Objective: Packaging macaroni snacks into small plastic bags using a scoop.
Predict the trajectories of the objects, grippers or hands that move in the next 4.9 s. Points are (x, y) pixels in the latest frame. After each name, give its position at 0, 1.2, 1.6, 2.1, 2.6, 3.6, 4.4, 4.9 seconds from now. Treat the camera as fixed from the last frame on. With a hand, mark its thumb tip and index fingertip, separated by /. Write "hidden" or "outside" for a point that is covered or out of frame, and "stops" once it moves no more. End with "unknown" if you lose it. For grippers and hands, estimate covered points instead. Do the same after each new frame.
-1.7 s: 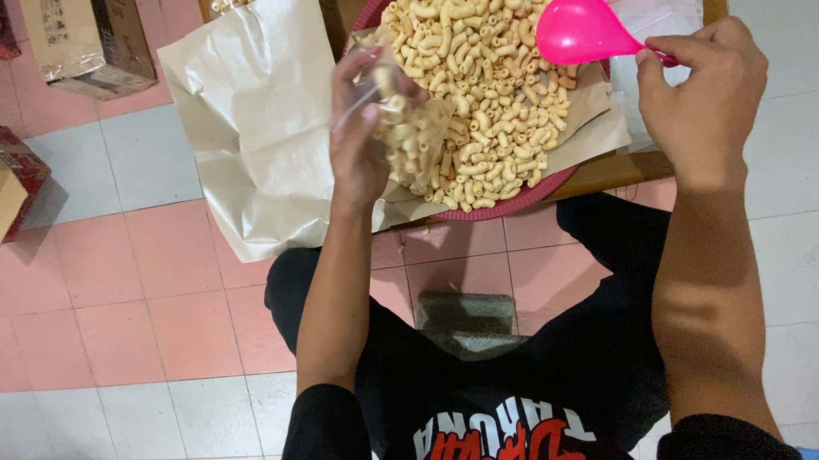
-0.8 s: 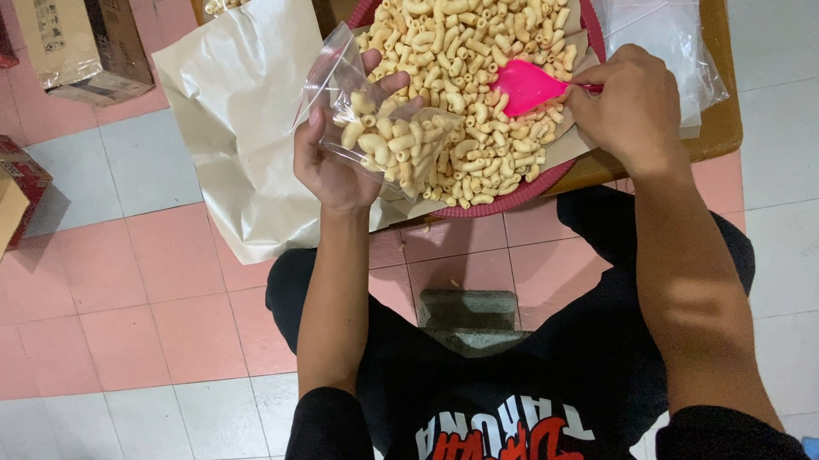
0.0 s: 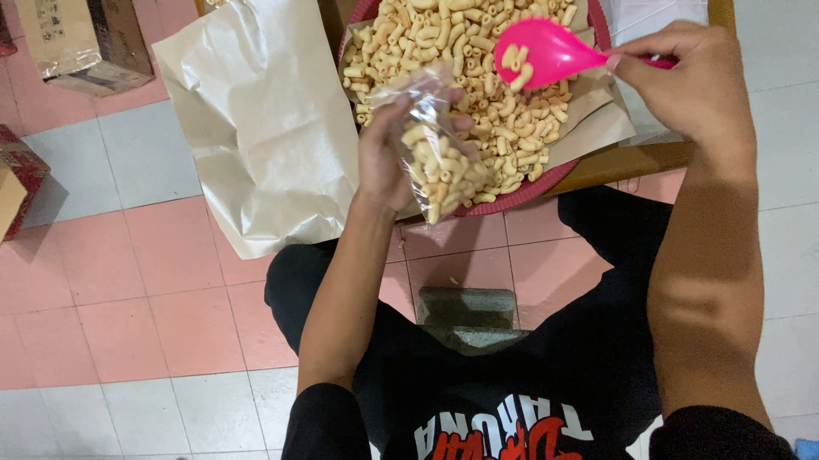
pink plastic scoop: (558, 54) (584, 42) (556, 83) (539, 94) (535, 87) (528, 58) (559, 21) (559, 92)
small zip bag of macaroni snacks: (433, 147) (446, 152) (408, 134) (406, 135) (411, 134) (462, 160) (458, 156) (392, 126)
left hand: (410, 100)/(441, 73) (420, 117)/(454, 78) (354, 99)/(401, 58) (355, 98)/(404, 59) (362, 99)/(406, 63) (451, 124)/(480, 100) (454, 127)/(478, 90) (354, 115)/(379, 55)
right hand: (617, 58)/(626, 49) (647, 39)/(650, 37) (604, 74)/(610, 63) (582, 96)/(594, 77) (591, 82)/(595, 72) (594, 59)/(600, 39) (628, 17)/(636, 4) (607, 88)/(613, 73)

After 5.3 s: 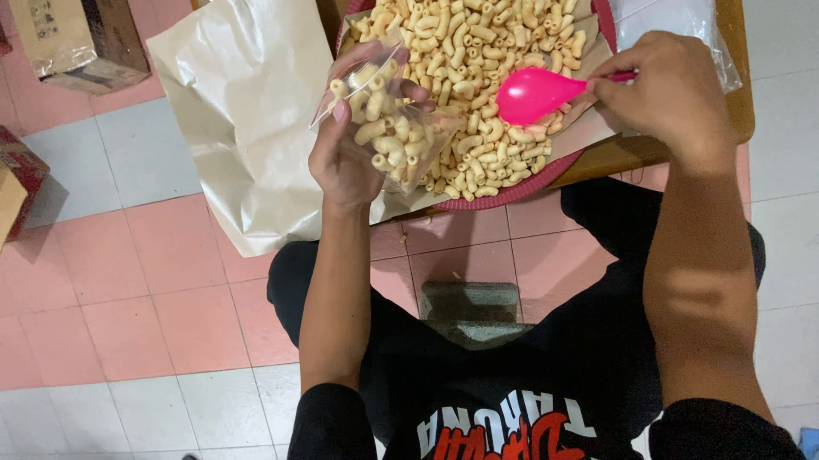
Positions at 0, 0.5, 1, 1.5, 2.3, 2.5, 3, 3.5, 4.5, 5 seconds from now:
pink plastic scoop: (544, 93) (565, 100) (537, 100) (560, 34) (571, 24) (567, 81) (552, 69) (552, 69) (553, 79) (606, 29)
small zip bag of macaroni snacks: (386, 121) (386, 124) (388, 122) (432, 146) (467, 149) (455, 148) (451, 154) (499, 126) (413, 89) (415, 91)
left hand: (345, 107)/(375, 48) (333, 98)/(368, 45) (331, 97)/(369, 45) (408, 103)/(448, 74) (465, 138)/(479, 91) (423, 119)/(460, 73) (413, 118)/(465, 68) (479, 134)/(490, 108) (389, 98)/(384, 47) (389, 98)/(393, 53)
right hand: (601, 83)/(615, 71) (626, 84)/(644, 76) (581, 92)/(592, 77) (628, 34)/(638, 21) (651, 17)/(655, 5) (623, 64)/(638, 56) (509, 124)/(505, 98) (565, 63)/(572, 63) (621, 71)/(618, 58) (667, 32)/(669, 31)

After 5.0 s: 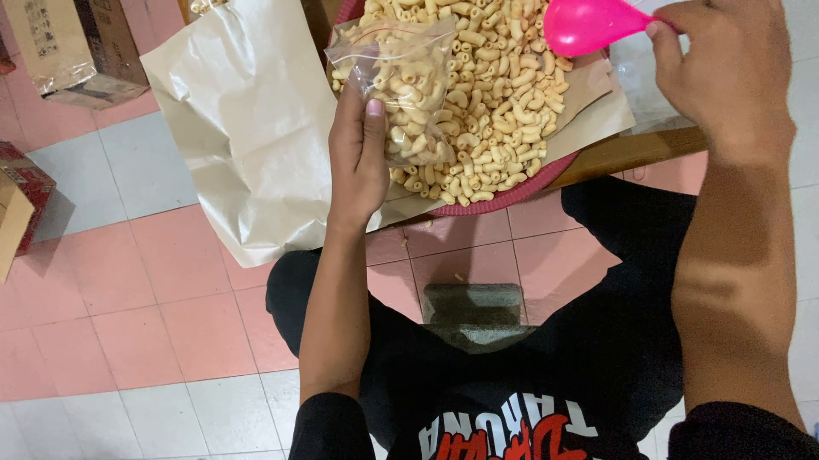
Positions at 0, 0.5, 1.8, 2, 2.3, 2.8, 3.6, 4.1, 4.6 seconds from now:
pink plastic scoop: (599, 22) (549, 69) (535, 49) (534, 45) (539, 41) (542, 33) (557, 77) (545, 75) (545, 75)
small zip bag of macaroni snacks: (403, 93) (404, 94) (474, 136) (475, 136) (474, 132) (475, 126) (456, 93) (481, 120) (474, 124)
left hand: (377, 102)/(379, 57) (377, 104)/(377, 56) (459, 131)/(453, 89) (464, 134)/(453, 85) (462, 132)/(448, 82) (463, 132)/(447, 76) (441, 127)/(402, 64) (460, 138)/(452, 81) (435, 122)/(439, 108)
right hand: (663, 23)/(665, 21) (595, 67)/(597, 54) (600, 38)/(592, 29) (599, 34)/(593, 27) (610, 32)/(602, 20) (610, 20)/(603, 16) (610, 67)/(608, 44) (530, 81)/(534, 84) (529, 91)/(534, 89)

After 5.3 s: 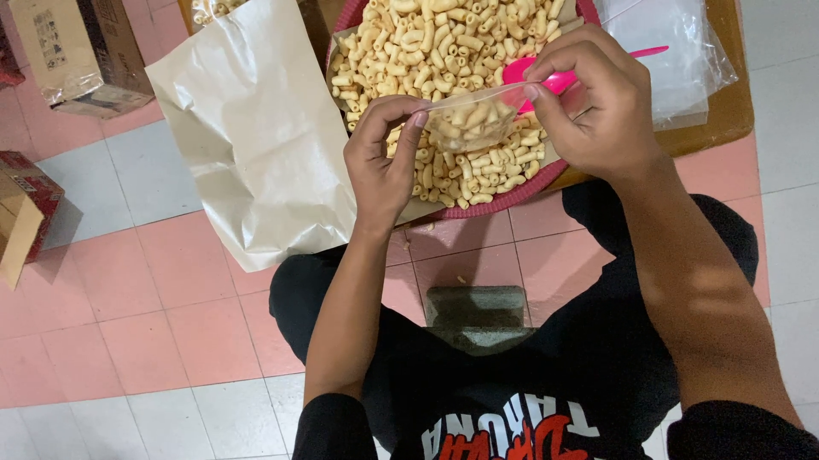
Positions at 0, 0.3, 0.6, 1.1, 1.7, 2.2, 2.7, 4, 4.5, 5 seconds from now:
small zip bag of macaroni snacks: (471, 121) (470, 122) (471, 122) (472, 122) (464, 153) (464, 162) (462, 162) (442, 135) (441, 129) (425, 120)
left hand: (423, 118)/(423, 107) (422, 119)/(420, 110) (418, 118)/(419, 109) (419, 119)/(420, 113) (446, 138)/(446, 133) (457, 148)/(450, 143) (454, 148)/(450, 143) (387, 128)/(385, 124) (381, 123)/(378, 122) (345, 109)/(346, 103)
right hand: (534, 83)/(543, 81) (538, 88)/(541, 84) (540, 89)/(544, 85) (542, 95)/(544, 89) (463, 133)/(480, 133) (467, 136)/(478, 150) (466, 131)/(477, 145) (503, 96)/(518, 126) (514, 96)/(534, 111) (439, 176)/(453, 104)

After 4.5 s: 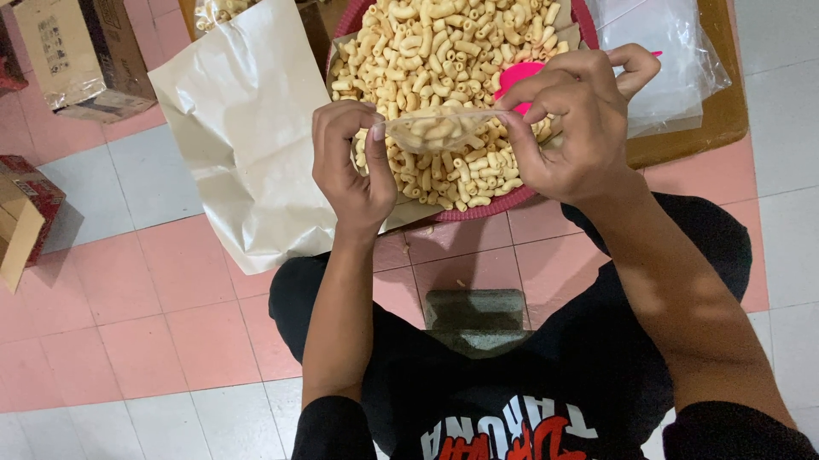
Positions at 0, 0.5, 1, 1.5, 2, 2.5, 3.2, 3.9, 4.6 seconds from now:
small zip bag of macaroni snacks: (439, 132) (422, 123) (422, 75) (443, 77) outside outside stops
left hand: (380, 125)/(377, 124) (344, 111)/(345, 105) (427, 131)/(406, 84) (417, 131)/(422, 81) (370, 111)/(393, 85) (374, 108)/(397, 89) (399, 120)/(424, 100) (259, 197)/(314, 156) (350, 129)/(368, 107)
right hand: (511, 99)/(531, 114) (437, 178)/(451, 107) (464, 135)/(473, 81) (479, 103)/(471, 47) outside outside (660, 149)/(672, 118) (490, 186)/(498, 120) (702, 66)/(734, 22)

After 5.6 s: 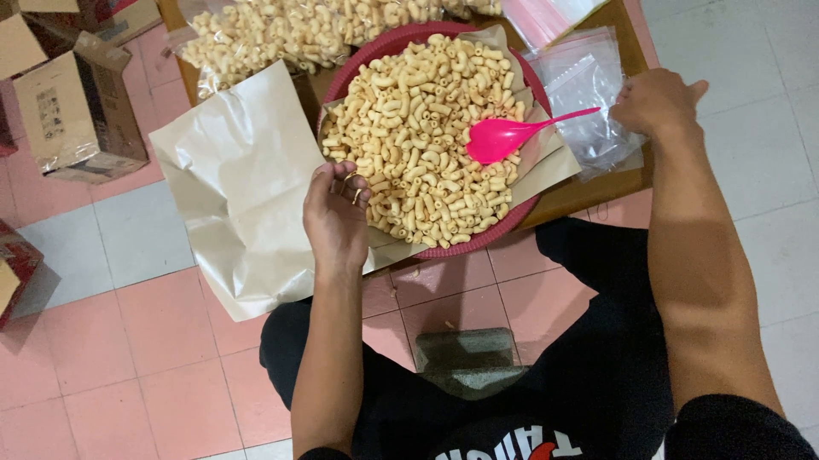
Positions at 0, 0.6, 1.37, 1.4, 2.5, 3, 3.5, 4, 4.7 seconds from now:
empty clear zip bag: (589, 100) (427, 188) (443, 206) (444, 210) (450, 221) (441, 204) (429, 216) (422, 228) (424, 244)
left hand: (327, 170)/(337, 167) (398, 166)/(399, 141) (428, 191)/(417, 199) (430, 192)/(418, 201) (435, 204)/(426, 204) (414, 188)/(402, 164) (426, 193)/(408, 180) (432, 197)/(414, 185) (442, 215)/(434, 196)
right hand: (622, 114)/(627, 114) (470, 216)/(470, 211) (467, 174)/(458, 129) (463, 178)/(450, 129) (462, 196)/(459, 201) (468, 173)/(459, 156) (439, 192)/(438, 182) (429, 201)/(419, 183) (439, 223)/(437, 202)

